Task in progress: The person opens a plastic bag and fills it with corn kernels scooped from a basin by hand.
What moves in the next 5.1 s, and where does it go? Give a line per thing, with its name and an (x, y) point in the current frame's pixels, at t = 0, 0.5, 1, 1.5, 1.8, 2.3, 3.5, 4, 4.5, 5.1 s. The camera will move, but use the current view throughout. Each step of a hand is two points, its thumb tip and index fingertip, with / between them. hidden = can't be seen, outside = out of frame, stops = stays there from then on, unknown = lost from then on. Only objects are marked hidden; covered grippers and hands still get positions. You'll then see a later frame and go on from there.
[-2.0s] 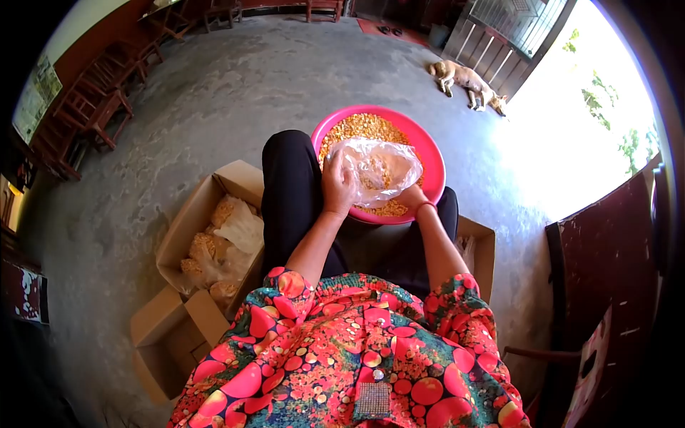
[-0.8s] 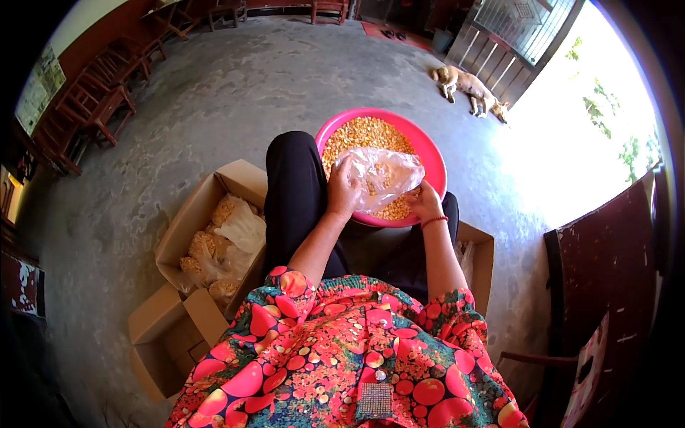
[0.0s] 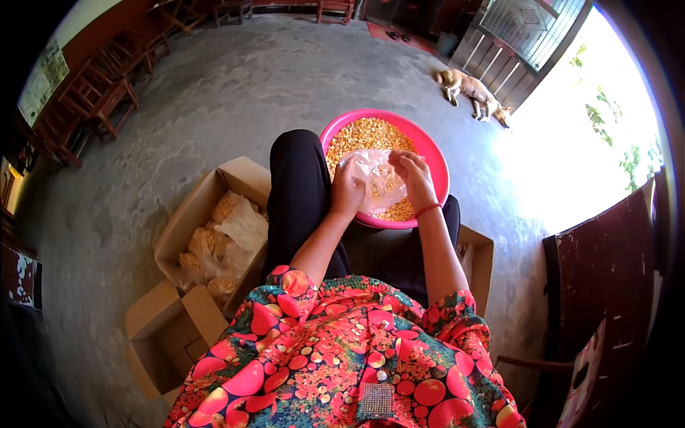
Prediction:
handful of corn kernels: (398, 166) hidden hidden hidden (415, 200) (436, 161) hidden hidden hidden (419, 193)
left hand: (356, 179)/(354, 158) (357, 179)/(353, 155) (358, 178)/(354, 156) (358, 179)/(357, 159) (359, 184)/(365, 168) (359, 180)/(358, 158) (354, 177)/(355, 158) (357, 179)/(358, 161) (361, 182)/(362, 164) (360, 183)/(362, 166)
right hand: (403, 156)/(396, 155) (420, 179)/(417, 172) (380, 209)/(378, 195) (395, 192)/(391, 192) (416, 178)/(412, 180) (440, 147)/(435, 148) (436, 149)/(432, 147) (378, 208)/(375, 195) (381, 196)/(376, 187) (424, 177)/(420, 180)

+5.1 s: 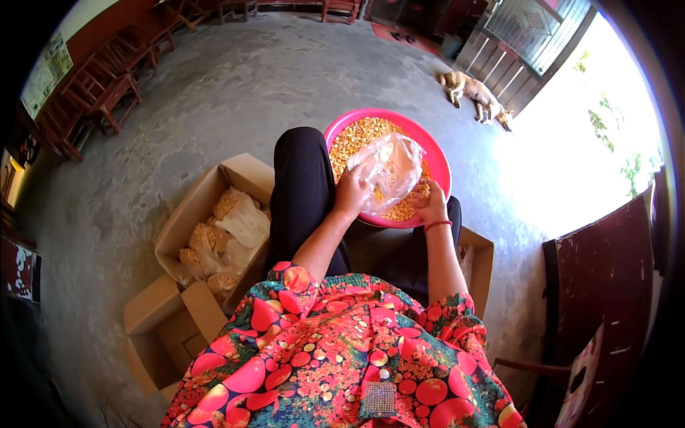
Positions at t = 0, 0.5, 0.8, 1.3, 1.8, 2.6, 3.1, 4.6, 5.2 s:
handful of corn kernels: (421, 194) (421, 160) (396, 165) hidden hidden (420, 195) (433, 183) hidden hidden
left hand: (363, 182)/(365, 165) (363, 178)/(361, 162) (361, 178)/(360, 161) (361, 179)/(361, 160) (362, 179)/(362, 162) (370, 189)/(379, 186) (370, 184)/(367, 167) stops
right hand: (426, 177)/(423, 180) (427, 144)/(421, 144) (408, 151)/(399, 151) (416, 182)/(413, 180) (387, 215)/(386, 209) (420, 178)/(417, 182) (439, 167)/(435, 170) (390, 215)/(389, 210) (404, 187)/(400, 193)

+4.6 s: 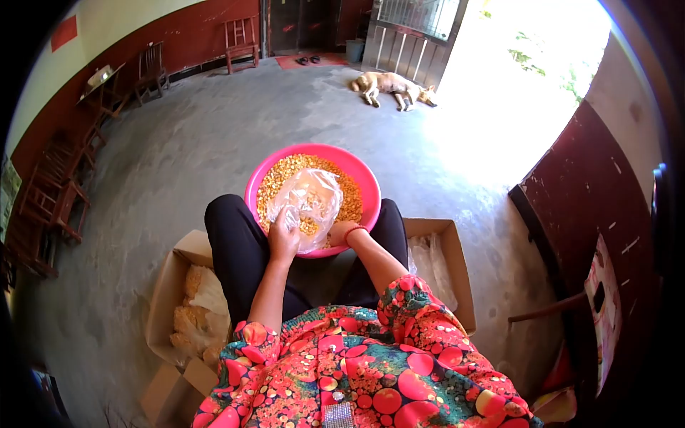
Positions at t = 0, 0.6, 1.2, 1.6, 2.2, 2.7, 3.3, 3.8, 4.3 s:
handful of corn kernels: hidden hidden (354, 188) (337, 174) hidden hidden hidden hidden hidden
left hand: (293, 226)/(287, 206) (295, 227)/(290, 209) (295, 227)/(291, 209) (295, 227)/(290, 210) (295, 228)/(293, 210) (299, 231)/(299, 217) (300, 232)/(302, 221) stops
right hand: (331, 241)/(330, 236) (331, 212)/(330, 218) (356, 174)/(352, 178) (337, 166)/(331, 166) (330, 238)/(329, 229) (319, 234)/(318, 230) (327, 212)/(327, 221) (324, 235)/(322, 230) (321, 230)/(316, 224)

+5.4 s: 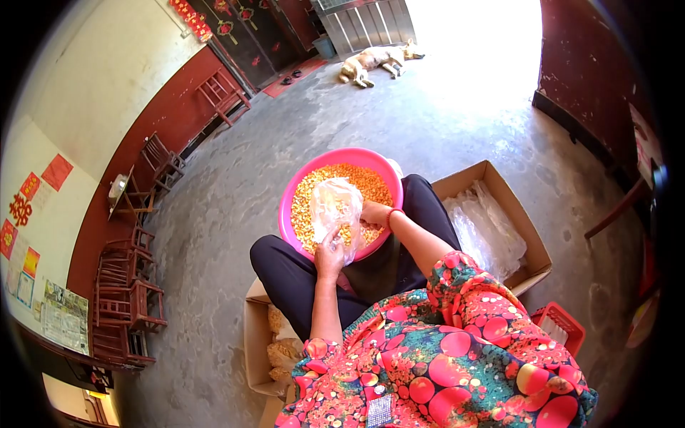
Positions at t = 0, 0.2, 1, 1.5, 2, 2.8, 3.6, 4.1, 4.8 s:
handful of corn kernels: (366, 220) (369, 217) (322, 200) hidden hidden (368, 216) (363, 183) (322, 203) hidden
right hand: (358, 219)/(362, 225) (360, 212)/(361, 217) (315, 194)/(314, 201) (362, 194)/(361, 190) (370, 242)/(368, 237) (359, 212)/(360, 217) (358, 170)/(354, 175) (320, 193)/(316, 204) (367, 231)/(367, 215)

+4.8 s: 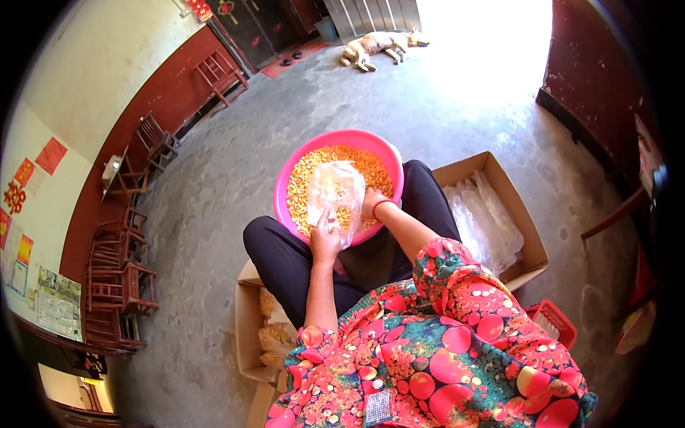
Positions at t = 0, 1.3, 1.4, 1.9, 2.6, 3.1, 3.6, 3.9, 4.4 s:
handful of corn kernels: hidden hidden hidden (372, 190) (328, 182) hidden hidden hidden hidden
right hand: (364, 215)/(365, 199) (358, 198)/(355, 201) (358, 198)/(356, 201) (364, 173)/(364, 181) (324, 171)/(321, 179) (365, 199)/(367, 189) (369, 227)/(367, 222) (361, 219)/(364, 216) (356, 203)/(363, 203)

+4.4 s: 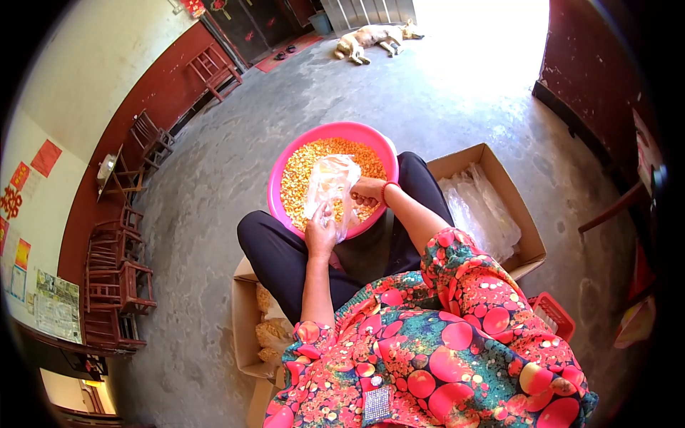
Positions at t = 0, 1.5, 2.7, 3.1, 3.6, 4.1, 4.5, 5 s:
handful of corn kernels: hidden hidden (326, 174) hidden hidden hidden hidden (361, 197)
right hand: (351, 196)/(358, 196) (349, 195)/(353, 200) (321, 164)/(318, 173) (347, 142)/(344, 144) (364, 203)/(367, 197) (360, 218)/(363, 216) (346, 199)/(349, 204) (348, 190)/(349, 195)

